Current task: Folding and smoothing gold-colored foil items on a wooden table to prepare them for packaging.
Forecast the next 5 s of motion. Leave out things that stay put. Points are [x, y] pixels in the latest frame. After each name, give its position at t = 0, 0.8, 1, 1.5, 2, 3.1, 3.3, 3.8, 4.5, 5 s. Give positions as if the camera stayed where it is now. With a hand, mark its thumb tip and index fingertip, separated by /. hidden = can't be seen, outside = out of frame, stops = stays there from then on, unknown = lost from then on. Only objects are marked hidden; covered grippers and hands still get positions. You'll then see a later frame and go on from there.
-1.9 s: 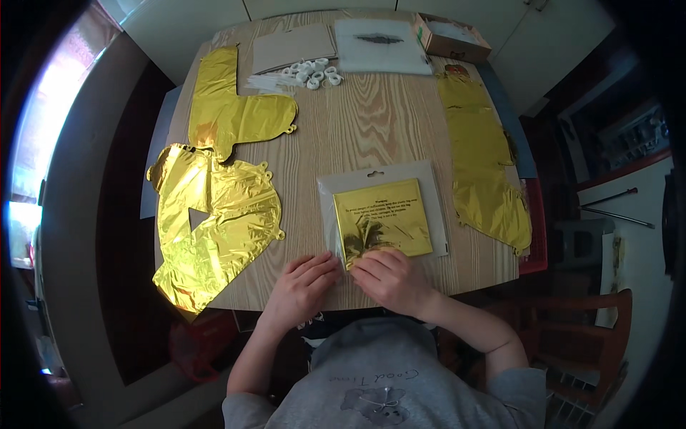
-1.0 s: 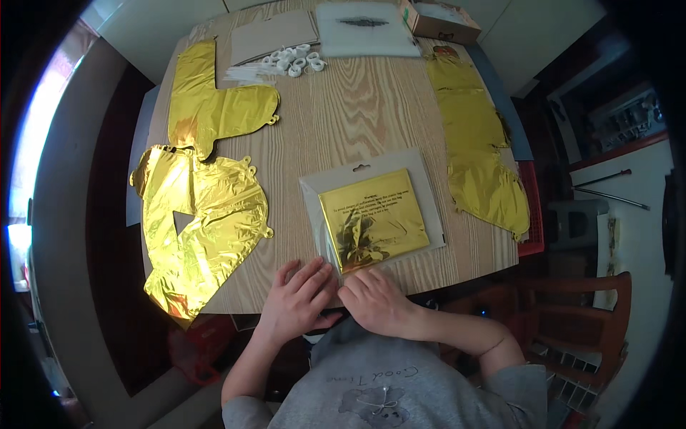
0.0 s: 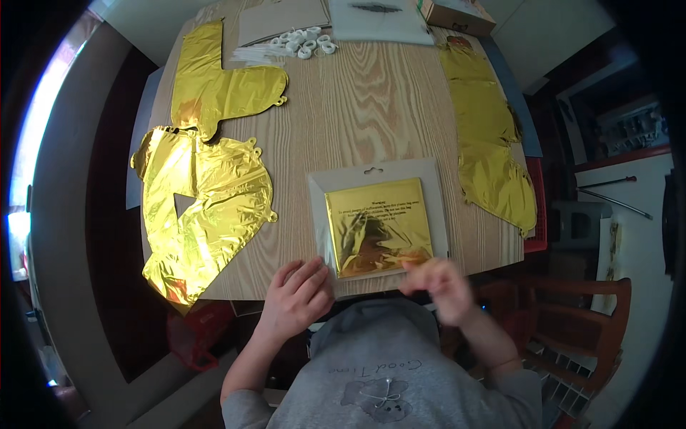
left hand: [332, 298]/[326, 283] [372, 264]/[352, 205] [368, 265]/[345, 207] [328, 312]/[333, 275] [323, 298]/[324, 278] [320, 284]/[318, 290] [332, 291]/[330, 277] [356, 312]/[352, 272] [340, 286]/[339, 269] [339, 288]/[339, 261]
right hand: [429, 290]/[430, 289] [382, 246]/[390, 206] [389, 247]/[401, 201] [428, 292]/[432, 248] [436, 285]/[435, 252] [442, 267]/[446, 266] [443, 279]/[440, 270] [444, 285]/[433, 261] [438, 270]/[427, 256] [437, 268]/[427, 257]

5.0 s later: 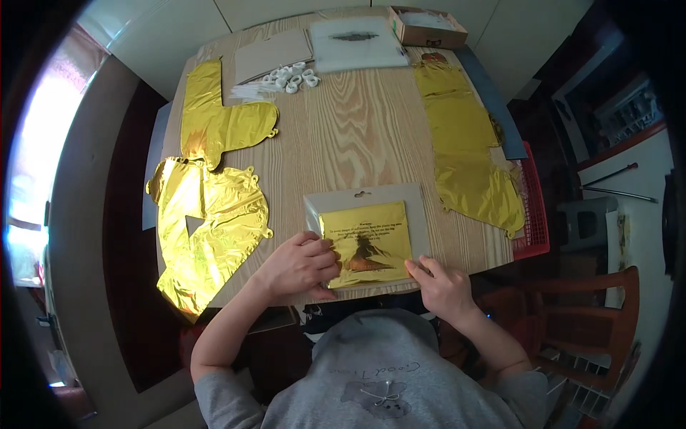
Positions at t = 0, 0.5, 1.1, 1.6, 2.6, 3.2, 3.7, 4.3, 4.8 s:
clear packet with folded gold foil: [364, 240] [364, 235] [365, 239] [376, 215] [414, 290] [536, 255] hidden hidden hidden
left hand: [332, 295]/[330, 270] [373, 274]/[355, 218] [321, 221]/[292, 187] [313, 206]/[322, 197] [352, 288]/[361, 287] [440, 338]/[462, 324] [387, 317]/[394, 306] [414, 329]/[422, 307] [265, 299]/[265, 299]
right hand: [422, 273]/[412, 263] [378, 240]/[375, 217] [417, 222]/[423, 191] [469, 203]/[480, 172] [476, 278]/[475, 267] [547, 267]/[547, 263] [484, 237]/[484, 239] [414, 312]/[413, 323] [298, 266]/[272, 257]

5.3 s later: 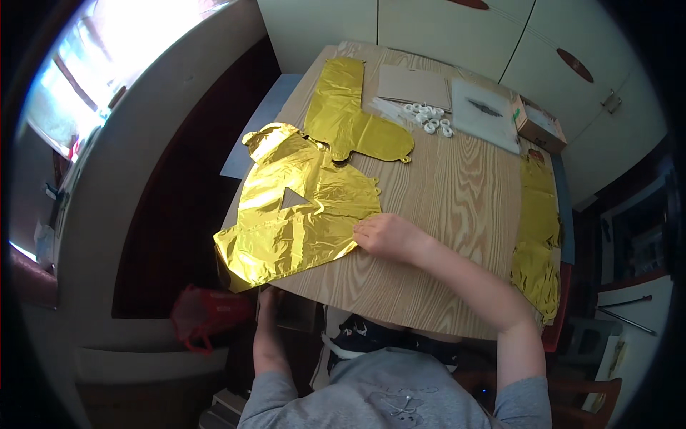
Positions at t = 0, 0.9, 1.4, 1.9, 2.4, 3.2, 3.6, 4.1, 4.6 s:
gold foil letter A balloon: [311, 204] [307, 201] [310, 198] [309, 194] [293, 188] [239, 195] [191, 204] [130, 212] [72, 218]
left hand: [281, 282]/[283, 281] [327, 246]/[326, 229] [340, 230]/[336, 227] [332, 222]/[326, 224] [273, 194]/[275, 199] [171, 193]/[179, 191] [118, 204]/[131, 196] [102, 201]/[80, 188] unknown
right hand: [367, 241]/[362, 235] [356, 232]/[361, 225] [356, 236]/[358, 228] [361, 232]/[366, 218] [354, 230]/[351, 200] [356, 232]/[351, 201] unknown

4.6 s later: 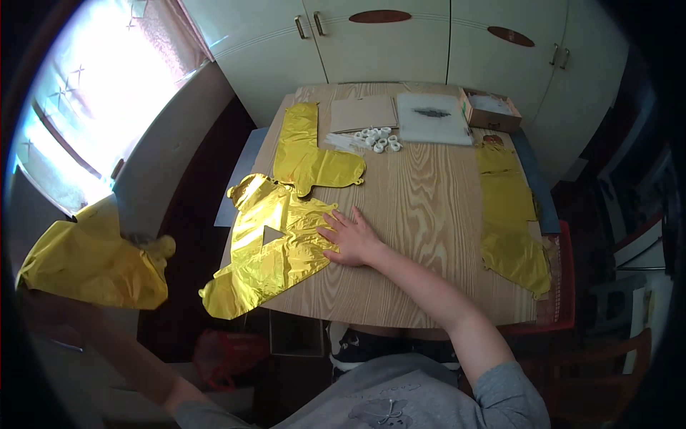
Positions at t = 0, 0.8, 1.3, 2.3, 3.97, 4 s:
gold foil letter A balloon: [96, 263] [396, 177] [424, 178] [443, 221] [444, 201] [444, 201]
left hand: [38, 272]/[35, 271] [442, 167]/[439, 172] [397, 189]/[411, 165] [389, 199]/[379, 202] [449, 248]/[450, 232] [461, 243]/[460, 234]
right hand: [327, 253]/[321, 226] [427, 247]/[438, 230] [389, 232]/[397, 205] [433, 305]/[432, 284] [500, 238]/[498, 237] [500, 239]/[498, 238]

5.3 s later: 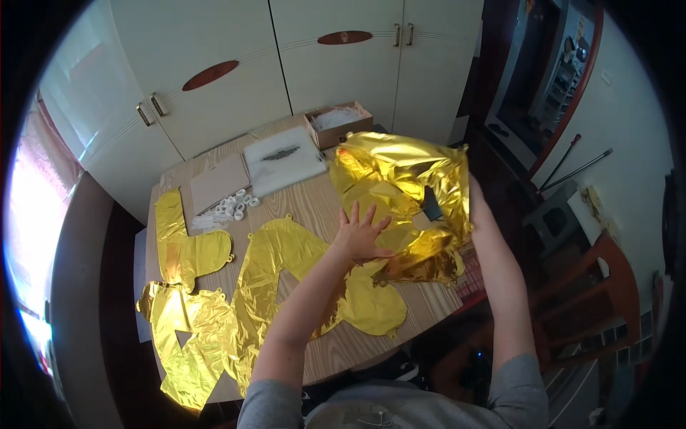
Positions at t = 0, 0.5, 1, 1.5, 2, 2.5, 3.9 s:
gold foil number 4 balloon: [418, 188] [472, 152] [524, 163] [327, 303] [319, 295] stops
right hand: [450, 166]/[438, 166] [496, 134]/[489, 128] [552, 180]/[534, 164] [317, 365]/[318, 357] [319, 356]/[321, 353] [357, 314]/[355, 300] [290, 222]/[296, 215]

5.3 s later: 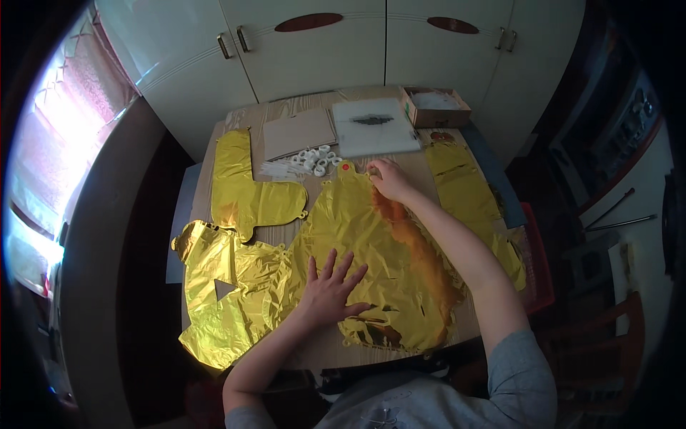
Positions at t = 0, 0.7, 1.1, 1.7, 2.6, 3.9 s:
left hand: [368, 307]/[364, 264] [363, 302]/[360, 261] [266, 216]/[263, 201] [265, 231]/[261, 218] [271, 226]/[267, 216] [264, 199]/[263, 200]
right hand: [370, 177]/[370, 168] [382, 219]/[379, 201] [297, 229]/[289, 212] [290, 219]/[293, 218] [303, 218]/[304, 215] [295, 207]/[297, 205]

